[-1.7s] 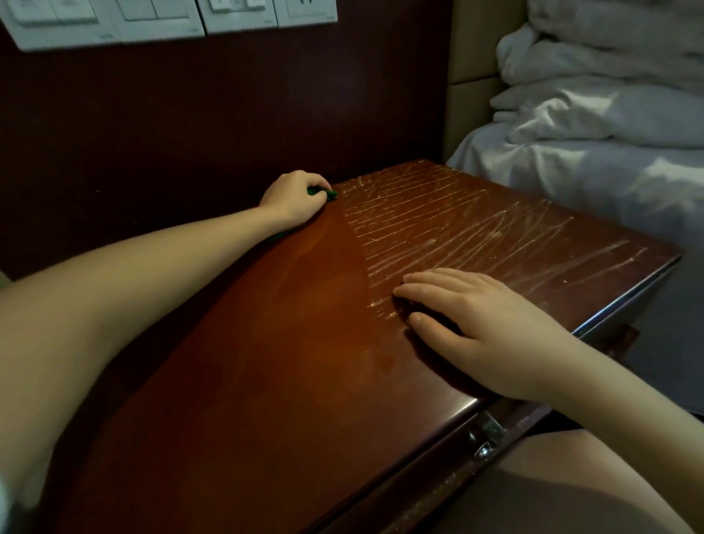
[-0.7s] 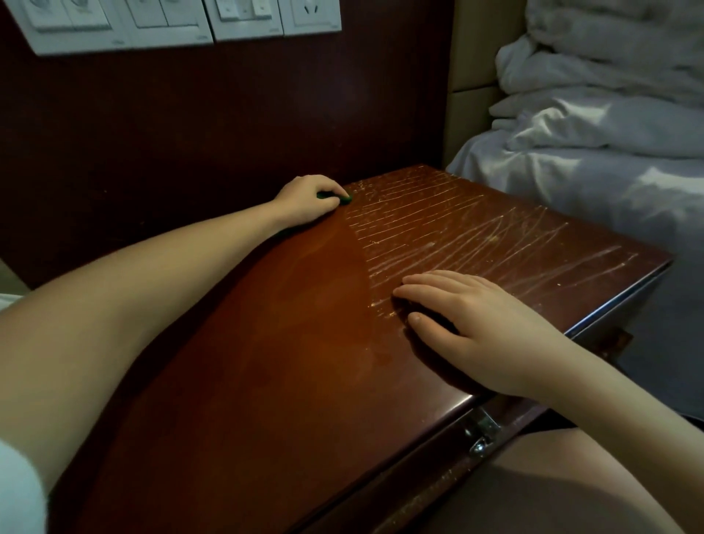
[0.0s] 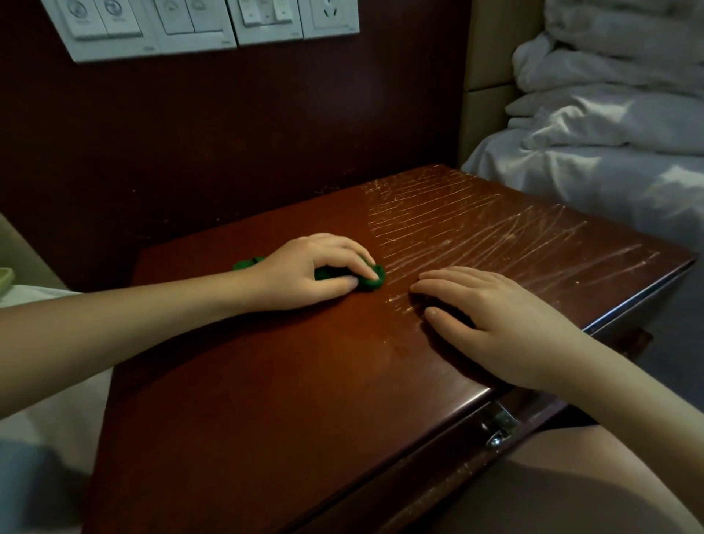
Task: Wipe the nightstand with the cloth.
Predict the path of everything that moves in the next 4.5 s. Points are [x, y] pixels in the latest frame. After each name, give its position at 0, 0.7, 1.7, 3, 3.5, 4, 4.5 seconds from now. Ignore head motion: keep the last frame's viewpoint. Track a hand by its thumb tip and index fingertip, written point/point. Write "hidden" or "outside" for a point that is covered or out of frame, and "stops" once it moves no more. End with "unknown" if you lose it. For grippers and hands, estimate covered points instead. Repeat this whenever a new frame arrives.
green cloth: [324, 272] [338, 221] [347, 184] [328, 309] [330, 256] [326, 339] [330, 418]
left hand: [359, 279]/[380, 277] [358, 228]/[373, 225] [358, 187]/[366, 187] [371, 313]/[393, 309] [356, 246]/[367, 239] [378, 333]/[404, 319] [394, 430]/[433, 409]
right hand: [413, 299]/[392, 269] [425, 308]/[393, 269] [429, 307]/[393, 269] [421, 306]/[401, 270] [425, 303]/[406, 269] stops

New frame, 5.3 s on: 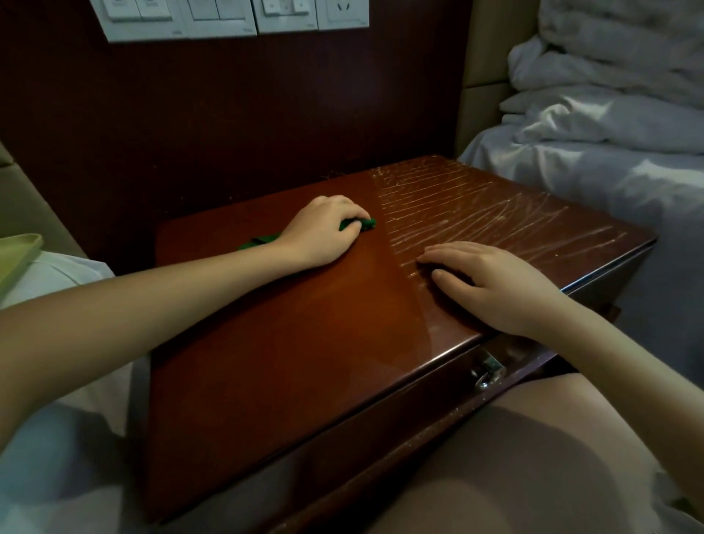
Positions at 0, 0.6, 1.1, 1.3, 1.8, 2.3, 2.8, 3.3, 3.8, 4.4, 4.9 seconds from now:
green cloth: [339, 228] [351, 278] [368, 340] [368, 326] [347, 232] [352, 250] [372, 318] [356, 281] [348, 221] [357, 232] [374, 294]
left hand: [359, 219]/[371, 214] [400, 272]/[419, 264] [425, 349]/[452, 340] [418, 329]/[446, 323] [370, 224]/[384, 222] [387, 238]/[404, 234] [425, 323]/[451, 315] [396, 279]/[420, 275] [362, 214]/[375, 211] [379, 222]/[396, 217] [426, 294]/[449, 288]
right hand: [428, 267]/[410, 242] [428, 266]/[412, 242] [430, 266]/[412, 244] [430, 267]/[412, 244] [428, 265]/[410, 242] [428, 264]/[411, 242] [439, 259]/[415, 240] [449, 266]/[427, 242] [461, 263]/[441, 239] stops

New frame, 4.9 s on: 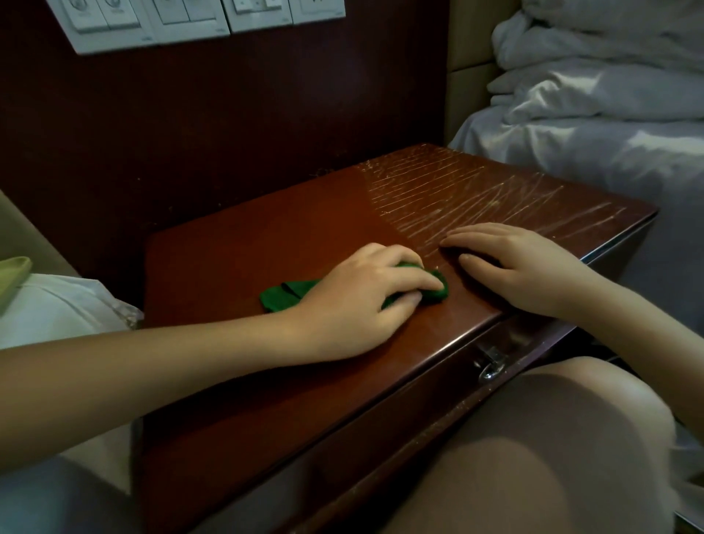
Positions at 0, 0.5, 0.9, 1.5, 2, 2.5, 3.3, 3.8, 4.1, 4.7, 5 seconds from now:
green cloth: [368, 292] [374, 301] [337, 224] [339, 200] [351, 215] [380, 297] [333, 204] [346, 196] [359, 210] [380, 301] [369, 278]
left hand: [421, 288]/[445, 280] [422, 300]/[449, 293] [354, 221]/[371, 217] [349, 196]/[361, 195] [368, 210]/[385, 206] [425, 300]/[451, 295] [347, 200]/[358, 197] [353, 190]/[366, 188] [371, 205]/[388, 201] [427, 304]/[456, 295] [408, 275]/[434, 268]

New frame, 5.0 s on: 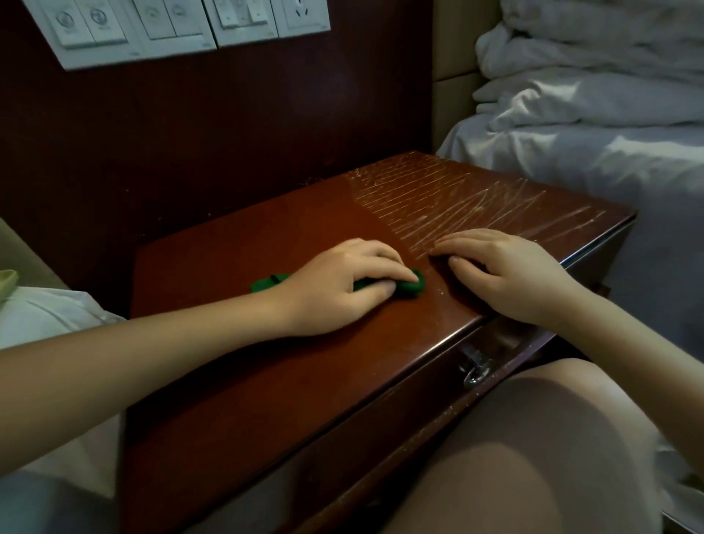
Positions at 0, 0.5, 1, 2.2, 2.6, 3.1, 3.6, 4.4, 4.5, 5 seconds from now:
green cloth: [354, 285] [325, 195] [331, 197] [358, 307] [329, 215] [342, 195] [360, 221] [359, 291] [351, 264] [340, 195]
left hand: [392, 281]/[418, 274] [331, 189]/[341, 192] [341, 192]/[352, 193] [399, 314]/[429, 309] [342, 211]/[356, 209] [346, 189]/[358, 189] [377, 214]/[394, 211] [401, 289]/[428, 286] [387, 259]/[411, 256] [349, 189]/[358, 191]

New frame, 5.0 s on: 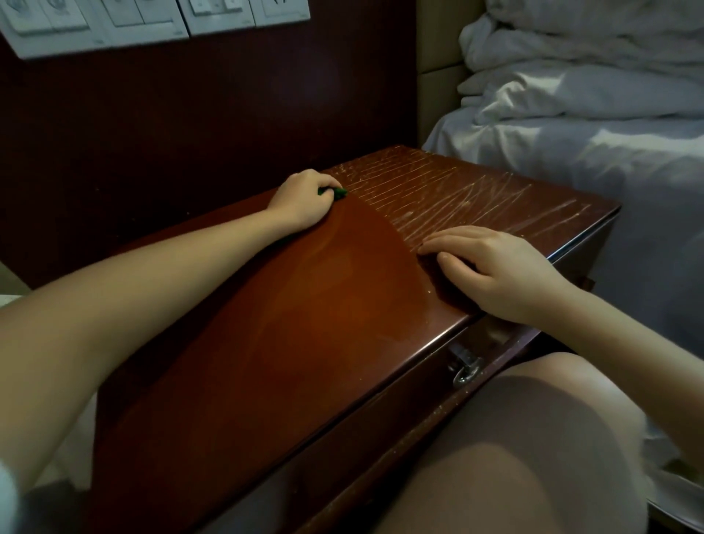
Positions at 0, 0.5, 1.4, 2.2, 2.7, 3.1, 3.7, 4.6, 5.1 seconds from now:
green cloth: [324, 192] [341, 209] [363, 339] [361, 327] [333, 255] [313, 193] [321, 166] [322, 213] [328, 166]
left hand: [333, 185]/[343, 187] [353, 202]/[371, 201] [424, 342]/[454, 329] [425, 318]/[455, 304] [361, 244]/[383, 237] [319, 188]/[332, 188] [319, 165]/[332, 166] [327, 213]/[348, 209] [327, 163]/[338, 164]
right hand: [438, 251]/[411, 242] [435, 249]/[410, 242] [441, 249]/[417, 244] [441, 249]/[421, 246] [431, 261]/[398, 245] [386, 254]/[365, 230] [389, 252]/[369, 225] [387, 252]/[359, 230] [387, 252]/[360, 229]

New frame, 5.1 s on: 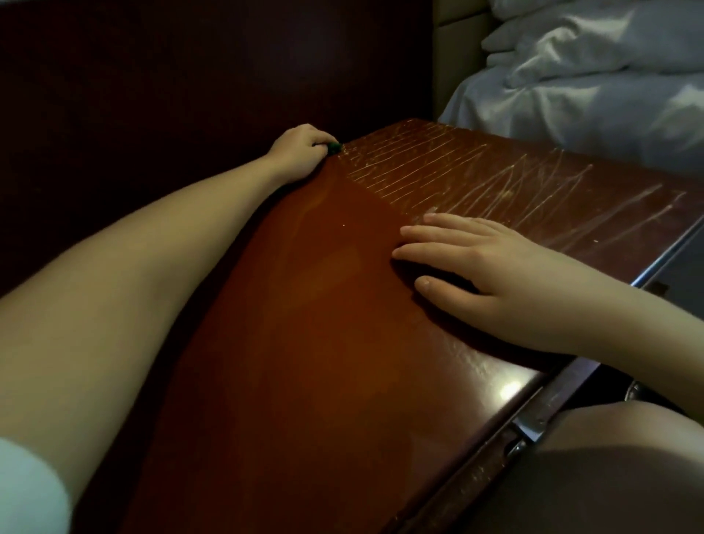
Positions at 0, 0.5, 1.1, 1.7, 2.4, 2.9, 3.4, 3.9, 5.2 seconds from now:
green cloth: [327, 148] [326, 147] [328, 161] [315, 213] [328, 148] [335, 143] [335, 157] [327, 206] [340, 142]
left hand: [326, 144]/[339, 145] [326, 144]/[340, 143] [328, 158]/[343, 154] [323, 210]/[350, 204] [326, 143]/[342, 144] [331, 141]/[350, 140] [338, 152]/[356, 152] [336, 200]/[360, 196] [336, 141]/[354, 138]
right hand: [411, 279]/[369, 238] [439, 281]/[378, 243] [415, 270]/[382, 238] [415, 276]/[387, 241] [417, 272]/[386, 238] [421, 273]/[389, 238] [417, 271]/[388, 237] stops

